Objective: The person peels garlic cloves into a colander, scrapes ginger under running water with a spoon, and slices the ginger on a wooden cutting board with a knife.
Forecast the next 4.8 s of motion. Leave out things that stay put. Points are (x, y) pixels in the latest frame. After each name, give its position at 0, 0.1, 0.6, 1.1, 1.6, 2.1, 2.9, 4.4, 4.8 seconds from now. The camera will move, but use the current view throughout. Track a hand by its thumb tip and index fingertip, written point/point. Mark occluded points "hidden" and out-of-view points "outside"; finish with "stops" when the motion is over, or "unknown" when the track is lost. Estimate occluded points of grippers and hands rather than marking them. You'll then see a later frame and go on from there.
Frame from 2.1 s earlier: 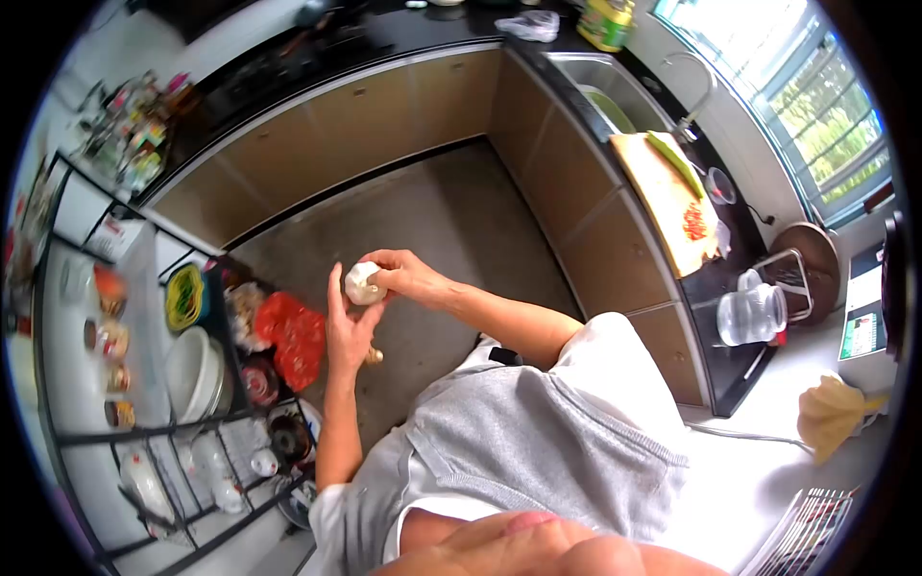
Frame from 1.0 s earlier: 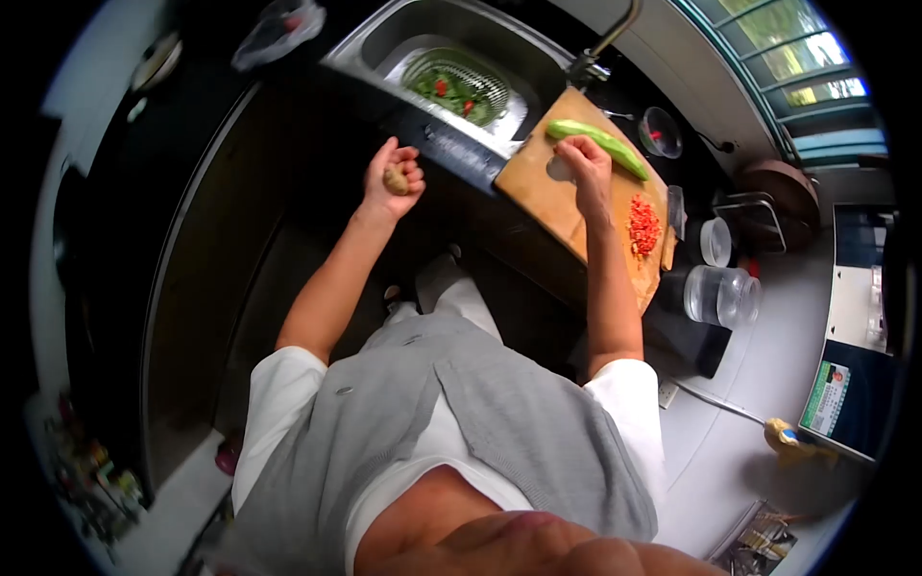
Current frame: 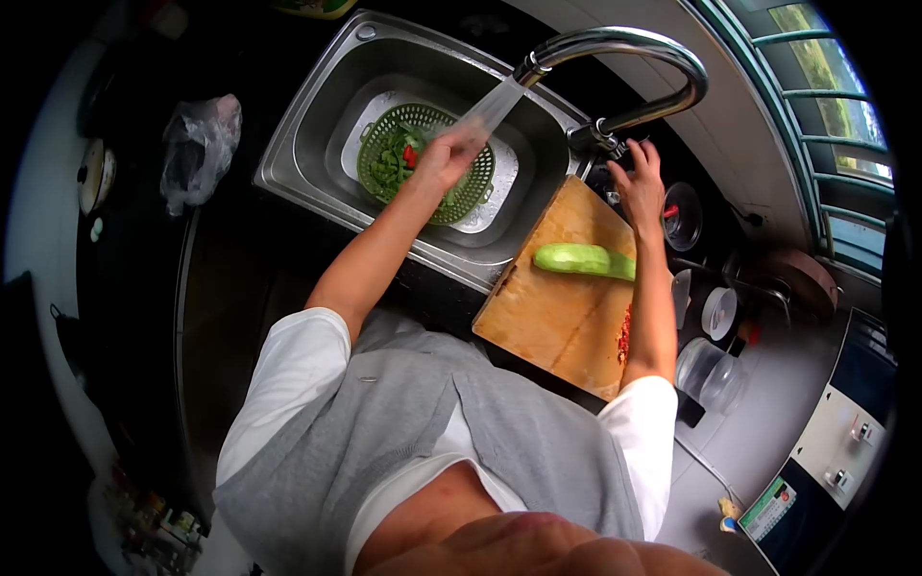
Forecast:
white garlic bulb: (590, 215) (594, 201) (459, 143) (467, 136) (443, 149) (429, 164) (424, 172) (432, 162) (444, 157)
piece of ginger root: (464, 144) (454, 147) (390, 153) (447, 172) (413, 192) (392, 210) (383, 215) (394, 233) (415, 232)
left hand: (459, 121)/(470, 122) (453, 121)/(462, 124) (405, 133)/(406, 127) (471, 151)/(471, 128) (448, 170)/(453, 137) (439, 189)/(447, 164) (431, 195)/(437, 167) (445, 193)/(442, 139) (456, 184)/(447, 140)
right hand: (617, 162)/(624, 146) (605, 167)/(593, 164) (473, 130)/(459, 128) (594, 152)/(593, 148) (468, 159)/(472, 142) (441, 177)/(447, 164) (438, 179)/(444, 165) (440, 177)/(451, 166) (456, 161)/(466, 151)

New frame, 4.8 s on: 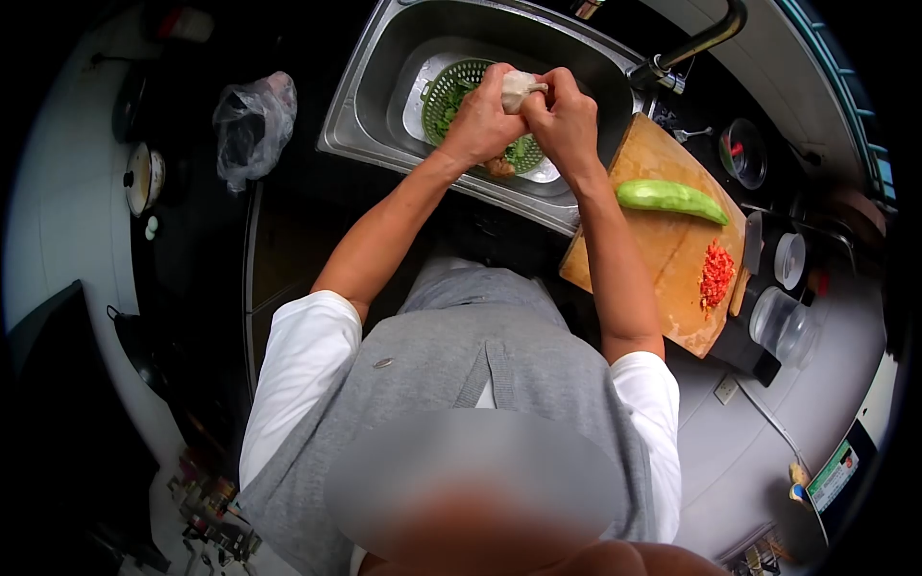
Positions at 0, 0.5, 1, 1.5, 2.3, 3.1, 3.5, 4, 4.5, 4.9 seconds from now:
white garlic bulb: (519, 91) (526, 87) (515, 88) (476, 107) hidden hidden hidden hidden outside outside
piece of ginger root: (498, 167) (497, 160) (474, 155) (425, 166) (179, 54) hidden hidden (331, 15) (262, 17) (247, 20)
left hand: (535, 115)/(518, 76) (540, 115)/(531, 73) (528, 118)/(528, 86) (477, 137)/(486, 89) (185, 4)/outside unknown
right hand: (532, 92)/(540, 82) (545, 97)/(542, 83) (536, 91)/(540, 84) (546, 88)/(551, 79) (457, 132)/(457, 130) unknown

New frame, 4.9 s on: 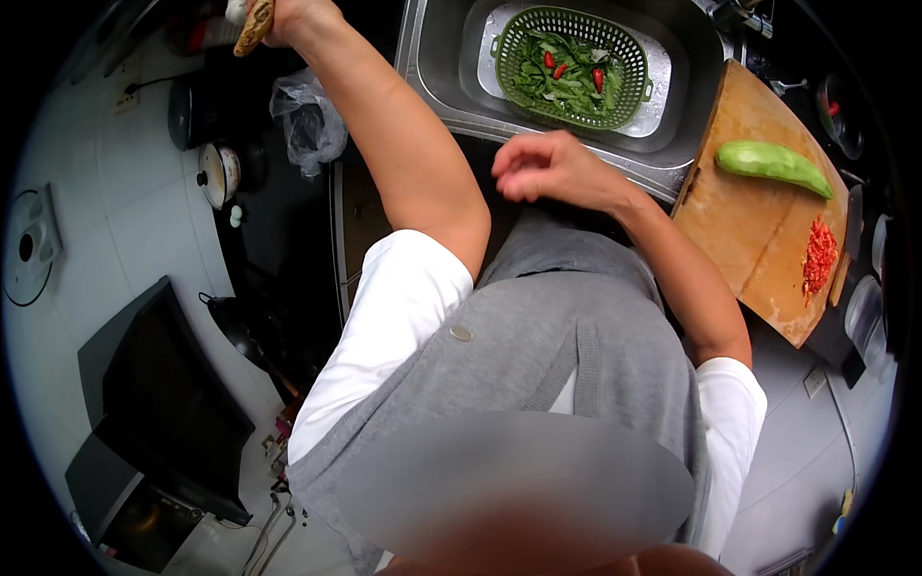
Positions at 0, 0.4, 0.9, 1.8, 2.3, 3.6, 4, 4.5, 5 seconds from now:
white garlic bulb: (236, 10) outside outside (581, 70) (581, 56) (557, 66) (571, 77) (567, 66) (583, 63)
piece of ginger root: (255, 26) (272, 19) (518, 81) (531, 126) (555, 128) (532, 140) (531, 145) (534, 142) (549, 147)
left hand: outside outside (566, 26)/outside (599, 97)/(609, 81) (602, 83)/(592, 51) (578, 91)/(564, 48) (577, 108)/(570, 60) (577, 99)/(566, 50) (568, 76)/(555, 51)
right hand: (502, 191)/(499, 183) (482, 203)/(489, 205) (633, 43)/(628, 22) (607, 76)/(610, 66) (606, 49)/(605, 43) (582, 73)/(571, 48) (568, 84)/(572, 71) (587, 47)/(582, 55) (597, 48)/(588, 49)

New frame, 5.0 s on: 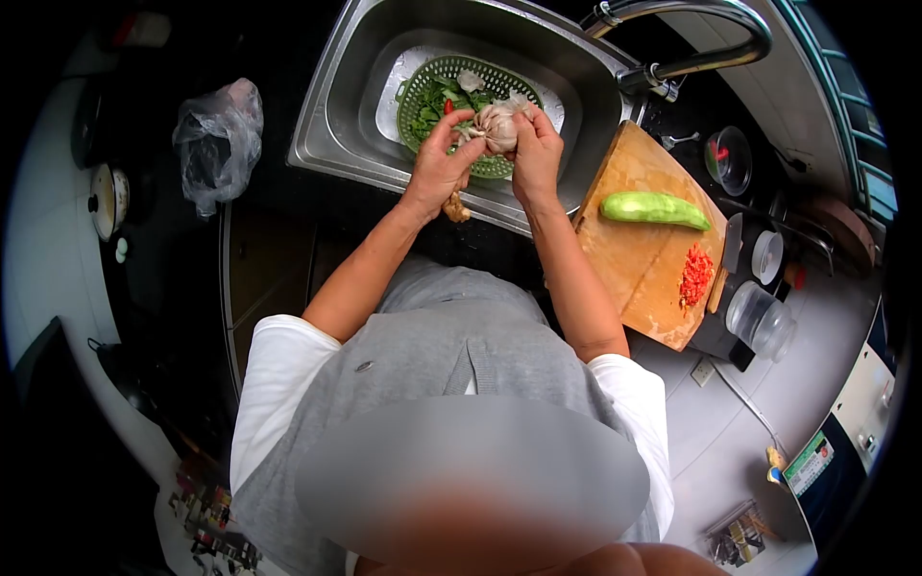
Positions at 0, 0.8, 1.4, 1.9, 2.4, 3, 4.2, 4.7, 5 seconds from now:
white garlic bulb: (497, 128) (468, 142) (440, 126) (453, 136) (483, 140) (468, 141) (435, 133) (413, 139) (416, 142)
piece of ginger root: (455, 206) (454, 202) (428, 196) (431, 197) (452, 202) (453, 209) (415, 190) (398, 195) (400, 196)
left hand: (484, 142)/(473, 113) (451, 137)/(467, 155) (457, 140)/(430, 104) (463, 155)/(447, 108) (485, 164)/(479, 112) (488, 165)/(469, 119) (419, 132)/(445, 123) (379, 130)/(427, 129) (384, 132)/(431, 132)
right hand: (512, 114)/(504, 114) (477, 122)/(480, 126) (503, 106)/(502, 122) (456, 131)/(454, 118) (512, 113)/(493, 119) (518, 94)/(509, 117) (507, 117)/(501, 118) (509, 112)/(502, 117) (500, 124)/(496, 126)

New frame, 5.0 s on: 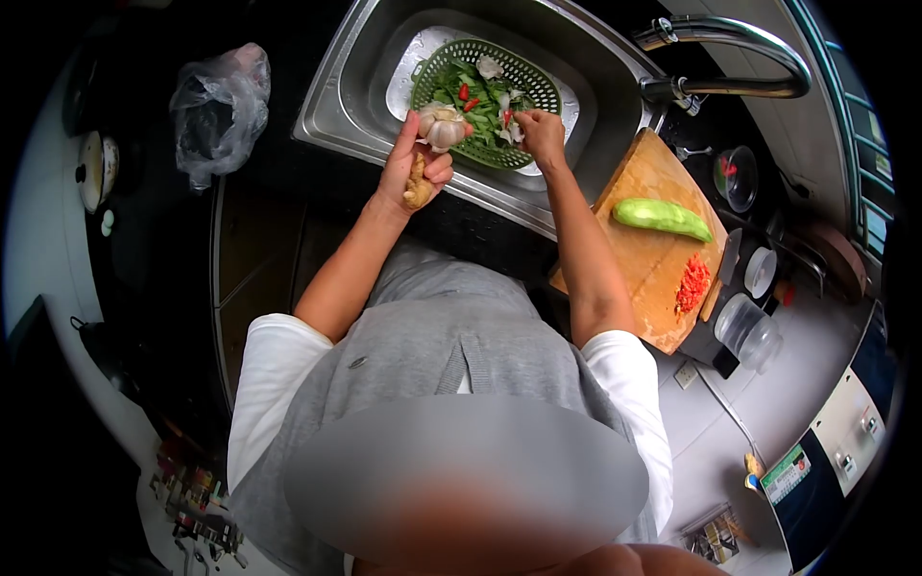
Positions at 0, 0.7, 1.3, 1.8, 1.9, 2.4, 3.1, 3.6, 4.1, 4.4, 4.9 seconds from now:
white garlic bulb: (441, 127) (469, 130) (764, 252) (757, 232) stops
piece of ginger root: (418, 181) (433, 179) (544, 164) (597, 191) (597, 195) (603, 182) (554, 98) (558, 73) (539, 83) (531, 80) (541, 82)
small metal spoon: (693, 151) (693, 151) (693, 151) (693, 151) (693, 151) (681, 149) hidden hidden (650, 133) (587, 124) (609, 109)
left hand: (407, 112)/(456, 118) (439, 104)/(471, 126) (535, 150)/(555, 160) (591, 212)/(594, 181) (590, 215)/(596, 185) (597, 187)/(602, 172) (545, 92)/(552, 83) (552, 68)/(557, 63) (530, 66)/(538, 68) (524, 68)/(533, 61) (533, 65)/(539, 56)
right hand: (520, 115)/(515, 117) (463, 147)/(483, 104) (768, 252)/(761, 246) (764, 227)/(754, 229) (761, 225)/(752, 230) (707, 168)/(704, 157) (704, 75)/(698, 82) (707, 83)/(697, 90) (667, 129)/(661, 107) (604, 95)/(597, 71) (589, 85)/(574, 83)

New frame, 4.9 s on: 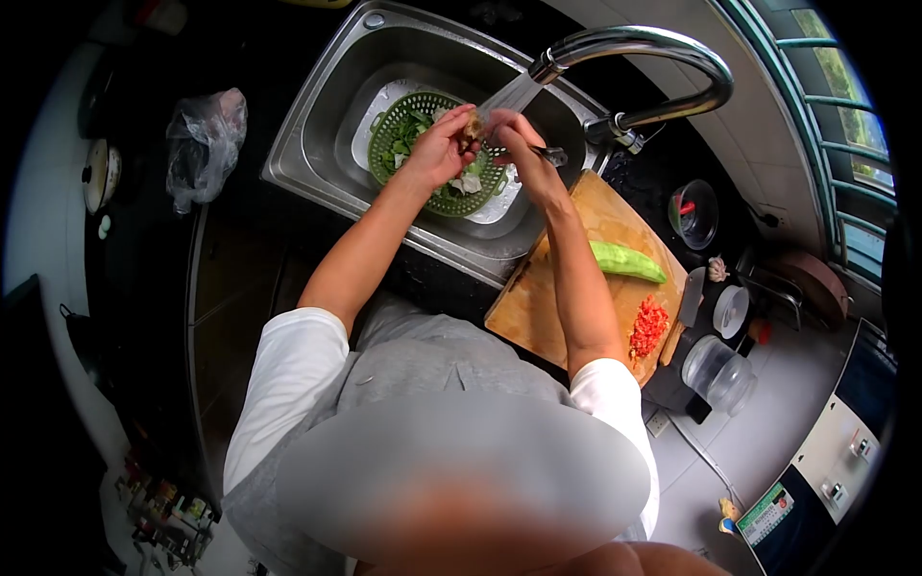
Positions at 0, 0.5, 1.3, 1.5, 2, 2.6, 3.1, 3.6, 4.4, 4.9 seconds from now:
small metal spoon: (536, 151) (529, 135) (525, 124) (516, 123) (519, 127) (515, 128) (521, 127) (532, 134) (530, 130) (530, 126)
left hand: (462, 114)/(471, 105) (468, 113)/(469, 102) (464, 115)/(459, 101) (455, 115)/(451, 103) (451, 115)/(450, 107) (458, 120)/(467, 121) (459, 121)/(465, 115) (458, 123)/(463, 120) (462, 120)/(459, 102) (465, 132)/(467, 111)
right hand: (506, 128)/(494, 128) (489, 137)/(488, 136) (481, 128)/(481, 129) (483, 126)/(479, 125) (481, 130)/(478, 128) (476, 132)/(479, 130) (482, 131)/(480, 131) stops

